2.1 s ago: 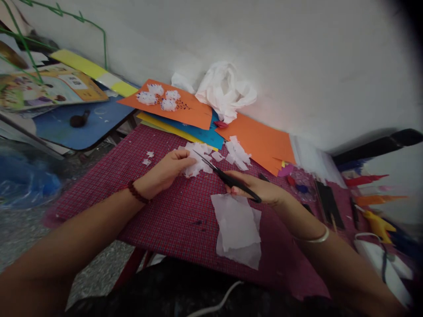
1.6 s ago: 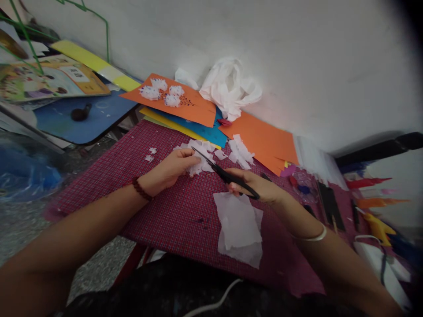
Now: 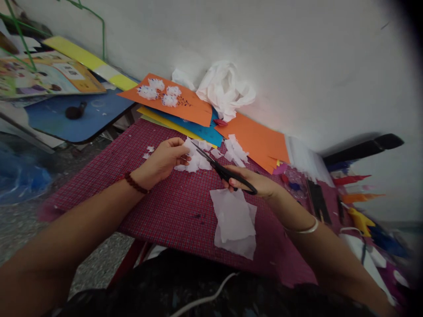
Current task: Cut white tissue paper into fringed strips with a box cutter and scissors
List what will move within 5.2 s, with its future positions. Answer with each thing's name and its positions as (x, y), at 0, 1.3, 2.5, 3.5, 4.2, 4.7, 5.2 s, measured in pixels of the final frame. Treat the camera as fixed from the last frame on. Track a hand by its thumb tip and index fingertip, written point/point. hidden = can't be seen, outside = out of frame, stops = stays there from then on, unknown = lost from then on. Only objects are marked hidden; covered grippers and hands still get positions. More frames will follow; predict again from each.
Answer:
black-handled scissors: (221, 170) (217, 173) (261, 182) (280, 195) (259, 188) (252, 191) (253, 190)
small white tissue strip: (190, 149) (192, 160) hidden hidden hidden hidden hidden
left hand: (192, 152)/(184, 149) (193, 163)/(188, 166) (188, 147)/(188, 149) (189, 146)/(194, 129) (231, 185)/(233, 183) (230, 182)/(229, 182) (235, 238)/(249, 227)
right hand: (227, 184)/(218, 181) (222, 187)/(216, 181) (281, 200)/(252, 194) (293, 215)/(266, 199) (262, 203)/(260, 184) (258, 203)/(255, 186) (258, 203)/(255, 186)

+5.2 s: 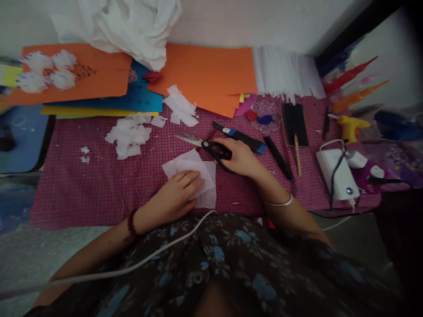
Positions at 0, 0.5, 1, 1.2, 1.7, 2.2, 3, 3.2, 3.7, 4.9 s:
black-handled scissors: (210, 147) (208, 148) (211, 151) (211, 154) (216, 151) (218, 140) (192, 144) (196, 142) (195, 143) (188, 143)
white tissue sheet: (189, 172) (181, 166) (164, 154) (173, 157) (182, 142) (183, 156) (133, 140) (132, 141) (127, 139) (147, 140)
left hand: (194, 198)/(206, 185) (166, 173)/(165, 176) (167, 134)/(162, 131) (170, 133)/(165, 130) (164, 126)/(179, 131) (177, 156)/(177, 150) (124, 145)/(123, 128) (121, 145)/(121, 128) (117, 142)/(117, 127) (141, 144)/(138, 130)
right hand: (217, 158)/(210, 142) (219, 158)/(211, 143) (222, 159)/(210, 146) (220, 161)/(208, 147) (220, 158)/(209, 142) (220, 156)/(217, 133) (195, 161)/(185, 147) (197, 158)/(187, 146) (197, 158)/(186, 148) (187, 157)/(180, 148)

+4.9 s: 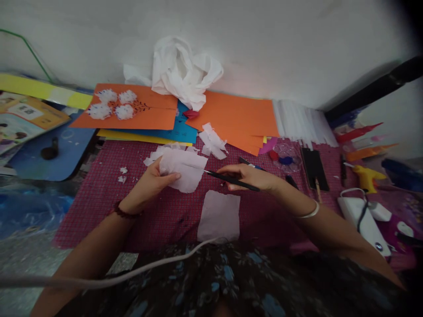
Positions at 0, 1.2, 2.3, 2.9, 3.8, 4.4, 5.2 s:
black-handled scissors: (223, 177) (224, 181) (226, 181) (224, 180) (210, 181) (210, 182) (215, 175)
white tissue sheet: (184, 168) (186, 177) (185, 178) (186, 184) (187, 193) (187, 199) (183, 210)
left hand: (184, 174)/(179, 159) (188, 182)/(188, 165) (187, 174)/(186, 170) (187, 173)/(185, 174) (193, 184)/(192, 177) (194, 185)/(192, 179) (199, 208)/(203, 206)
right hand: (224, 192)/(213, 179) (228, 195)/(215, 182) (230, 195)/(218, 183) (228, 195)/(214, 180) (217, 199)/(206, 181) (217, 200)/(207, 182) (218, 190)/(213, 180)

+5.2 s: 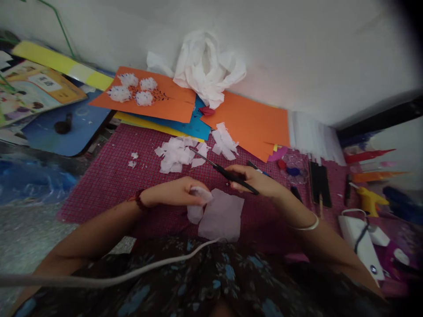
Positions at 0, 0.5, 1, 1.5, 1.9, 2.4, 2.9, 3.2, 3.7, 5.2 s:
black-handled scissors: (225, 173) (229, 165) (217, 170) (231, 170) (219, 172) (214, 166) (218, 164) (213, 168) (210, 166) (223, 169)
white tissue strip: (202, 194) (209, 149) (193, 148) (179, 150) (183, 161) (179, 157) (178, 142) (182, 151) (181, 157) hidden
left hand: (206, 203)/(210, 202) (215, 158)/(208, 153) (207, 164)/(202, 151) (188, 152)/(191, 157) (193, 162)/(192, 170) (188, 159)/(187, 165) (178, 149)/(177, 153) (184, 157)/(181, 162) (182, 157)/(185, 160) (178, 150)/(178, 134)
right hand: (227, 188)/(221, 178) (235, 183)/(226, 173) (223, 186)/(215, 177) (235, 193)/(221, 170) (221, 190)/(209, 172) (216, 182)/(208, 169) (219, 180)/(209, 165) (212, 185)/(205, 167) (211, 182)/(208, 165) (239, 184)/(216, 179)

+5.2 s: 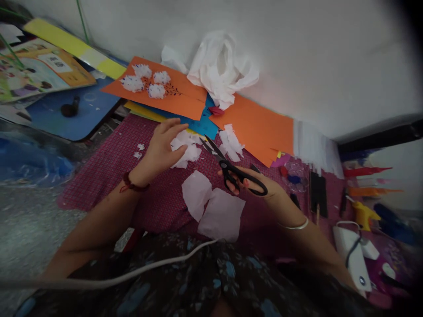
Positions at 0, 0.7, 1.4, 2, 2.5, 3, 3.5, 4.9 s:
black-handled scissors: (230, 170) (221, 180) (245, 179) (239, 180) (239, 180) (244, 172) (235, 183) (240, 176)
white tissue sheet: (196, 194) (196, 194) (197, 195) (204, 168) (207, 187) (204, 163) (206, 165) (192, 141)
left hand: (186, 147)/(188, 131) (207, 173)/(207, 164) (202, 183)/(210, 174) (205, 159)/(201, 154) (214, 183)/(214, 171) (199, 152)/(197, 145) (201, 155)/(198, 151) (189, 140)/(188, 126)
right hand: (246, 186)/(221, 178) (241, 197)/(213, 190) (260, 193)/(229, 184) (253, 197)/(229, 187) (253, 200)/(227, 188) (251, 187)/(233, 180) (237, 197)/(226, 183) (250, 195)/(230, 178)

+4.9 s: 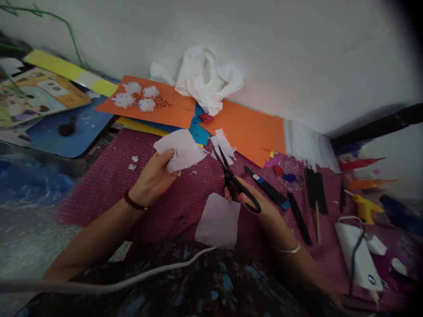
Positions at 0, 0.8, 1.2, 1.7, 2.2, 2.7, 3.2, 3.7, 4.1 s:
black-handled scissors: (231, 179) (221, 175) (220, 176) (221, 177) (221, 177) (219, 176) (217, 181) (218, 181) (215, 179)
white tissue sheet: (180, 149) (182, 152) (183, 151) (184, 152) (185, 152) (184, 154) (184, 155) (189, 161) (191, 165)
left hand: (177, 148)/(176, 134) (186, 159)/(184, 150) (191, 162)/(190, 156) (191, 161)/(190, 154) (191, 161)/(188, 151) (192, 164)/(190, 156) (190, 154)/(185, 142) (196, 164)/(190, 151) (197, 166)/(193, 152)
right hand: (240, 196)/(222, 181) (229, 192)/(215, 181) (228, 193)/(218, 187) (226, 193)/(212, 181) (227, 193)/(212, 180) (223, 192)/(213, 178) (217, 196)/(211, 180) stops

